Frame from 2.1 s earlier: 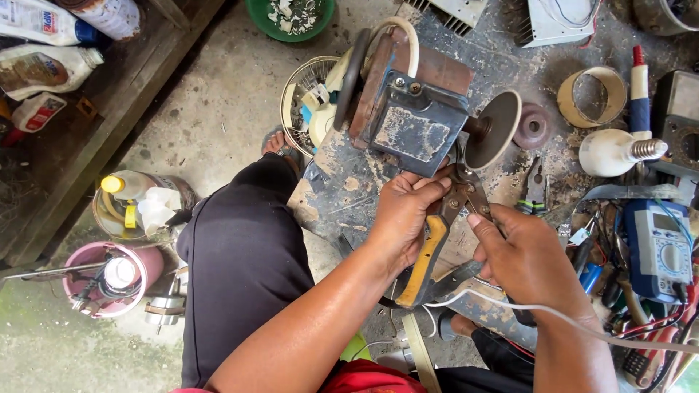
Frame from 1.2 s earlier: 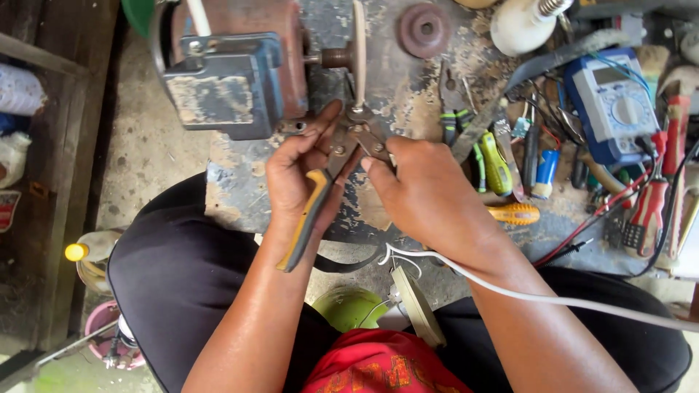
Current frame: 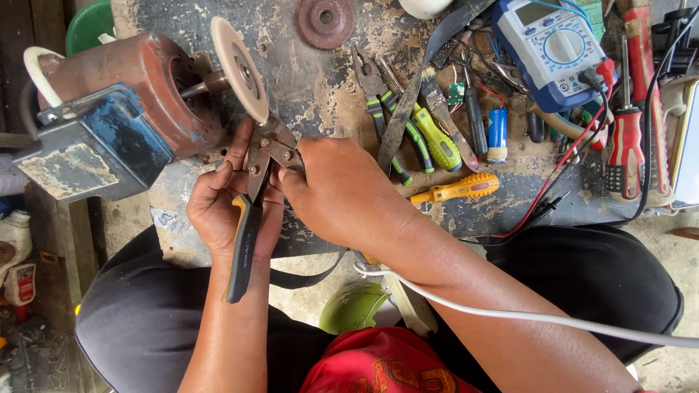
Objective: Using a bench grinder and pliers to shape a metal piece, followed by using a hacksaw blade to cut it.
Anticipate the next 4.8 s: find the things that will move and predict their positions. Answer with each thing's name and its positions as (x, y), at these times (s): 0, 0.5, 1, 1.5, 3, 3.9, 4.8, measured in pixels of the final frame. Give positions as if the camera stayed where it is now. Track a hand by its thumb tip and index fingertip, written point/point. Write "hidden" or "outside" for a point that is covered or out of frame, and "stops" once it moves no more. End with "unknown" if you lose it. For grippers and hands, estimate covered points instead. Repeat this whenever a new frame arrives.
tin snips with yellow and black handles: (270, 164) (269, 167) (282, 154) (297, 148) (304, 140) (301, 141) (312, 135)
left hand: (223, 173)/(249, 124) (231, 175)/(245, 123) (264, 175)/(245, 128) (265, 176)/(247, 155) (266, 180)/(244, 132) (262, 181)/(236, 131) (262, 182)/(236, 130)
right hand: (291, 175)/(307, 180) (290, 180)/(308, 176) (309, 163)/(318, 130) (332, 143)/(329, 123) (341, 133)/(340, 109) (341, 133)/(335, 105) (362, 123)/(357, 102)

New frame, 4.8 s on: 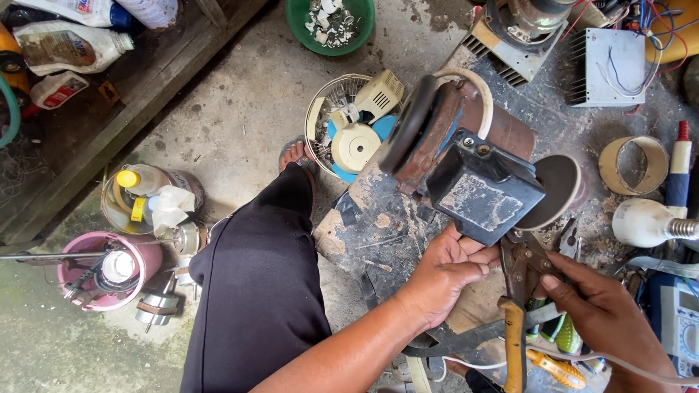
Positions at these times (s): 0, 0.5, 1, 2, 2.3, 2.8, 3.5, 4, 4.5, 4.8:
right hand: (550, 285)/(545, 261) (540, 282)/(534, 251) (545, 283)/(539, 255) (548, 287)/(537, 261) (552, 288)/(542, 262) (548, 282)/(542, 256) (551, 288)/(542, 261) (550, 288)/(541, 262) (548, 287)/(539, 258) (545, 284)/(536, 255)

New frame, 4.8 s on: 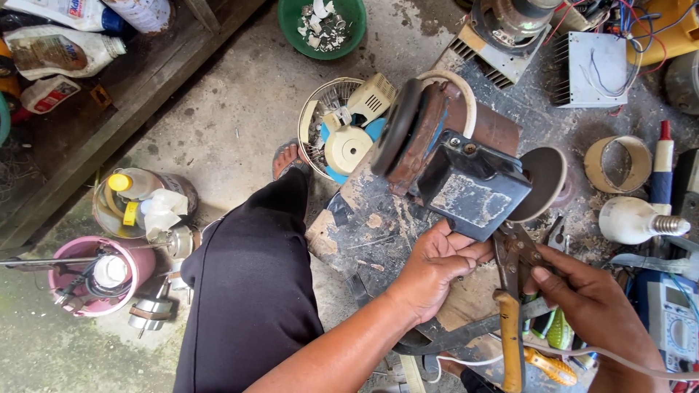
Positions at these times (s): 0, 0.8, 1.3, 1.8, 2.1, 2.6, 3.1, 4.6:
tin snips with yellow and black handles: (513, 261) (529, 309) (566, 391) (525, 331) (526, 282) (535, 269) (532, 267) (516, 270)
left hand: (466, 273)/(484, 226) (489, 316)/(500, 255) outside/(577, 328) (508, 308)/(512, 284) (498, 264)/(509, 254) (506, 257)/(511, 237) (504, 250)/(522, 239) (499, 248)/(513, 253)
right hand: (541, 279)/(531, 250) (554, 338)/(557, 310) outside/(579, 386) outside/(501, 342) (514, 359)/(508, 304) (520, 349)/(515, 295) (530, 350)/(525, 291) (492, 340)/(507, 289)

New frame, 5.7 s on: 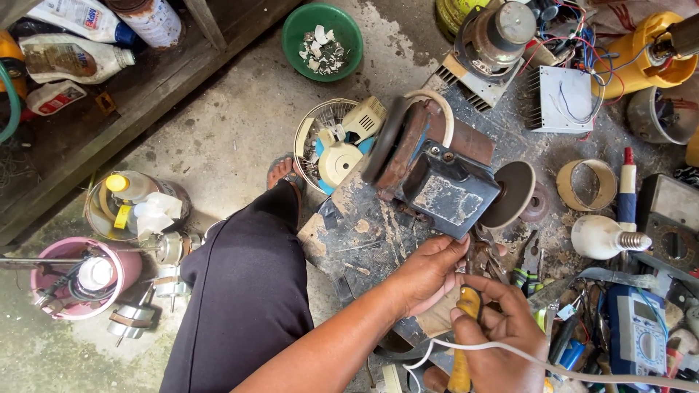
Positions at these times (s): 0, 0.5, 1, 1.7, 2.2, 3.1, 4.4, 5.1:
tin snips with yellow and black handles: (481, 267) (485, 268) (493, 277) (495, 278) (495, 279) (499, 280) (490, 289) (499, 392)
left hand: (467, 241)/(485, 252) (471, 241)/(487, 251) (477, 250)/(494, 259) (480, 253)/(498, 261) (478, 251)/(490, 266) (480, 255)/(499, 259) (476, 268)/(494, 256) (471, 392)/(495, 342)
right hand: (460, 322)/(468, 285) (472, 329)/(474, 292) (480, 347)/(484, 308) (486, 348)/(489, 311) (484, 349)/(487, 310) (492, 352)/(493, 314) (486, 365)/(481, 326) outside

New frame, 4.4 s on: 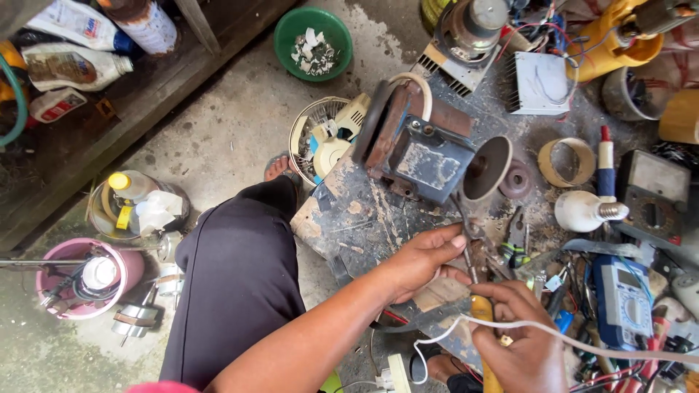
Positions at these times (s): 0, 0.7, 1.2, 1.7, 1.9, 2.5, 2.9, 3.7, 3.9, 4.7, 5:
tin snips with yellow and black handles: (478, 262) (487, 346) (496, 390) outside outside outside outside outside outside outside outside
long black rubber strip: (530, 269) (530, 269) (530, 269) (530, 269) (530, 269) (518, 289) (503, 291) (482, 294) (482, 294) (504, 365) (512, 362)
left hand: (464, 243)/(482, 233) (462, 347)/(481, 301) outside/(487, 337) outside/(512, 368) outside/(518, 362) (502, 382)/(519, 356) (477, 388)/(470, 359) (367, 331)/(363, 284) (359, 308)/(354, 267) outside outside
right hand: (478, 332)/(471, 297) outside/(523, 370) outside outside outside outside outside outside outside outside outside

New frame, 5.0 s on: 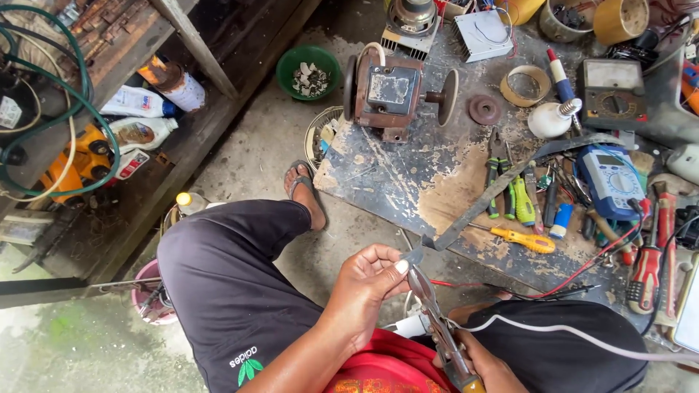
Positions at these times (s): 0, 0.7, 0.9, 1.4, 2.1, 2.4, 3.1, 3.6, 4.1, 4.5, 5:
long black rubber strip: (483, 203) (473, 203) (472, 203) (468, 197) stops
left hand: (403, 266)/(399, 262) (403, 275)/(398, 272) (404, 272)/(400, 269) (404, 271)/(399, 268) (417, 284)/(412, 280) (417, 283)/(412, 284) (404, 266)/(401, 268) (395, 261)/(393, 261) stops
right hand: (455, 364)/(443, 331) (458, 389)/(446, 333) (455, 388)/(440, 323) (446, 387)/(443, 320) outside/(456, 320) outside/(459, 320) (449, 373)/(438, 311) (450, 382)/(440, 318) (452, 378)/(440, 324) (453, 375)/(433, 325) (451, 378)/(447, 325)

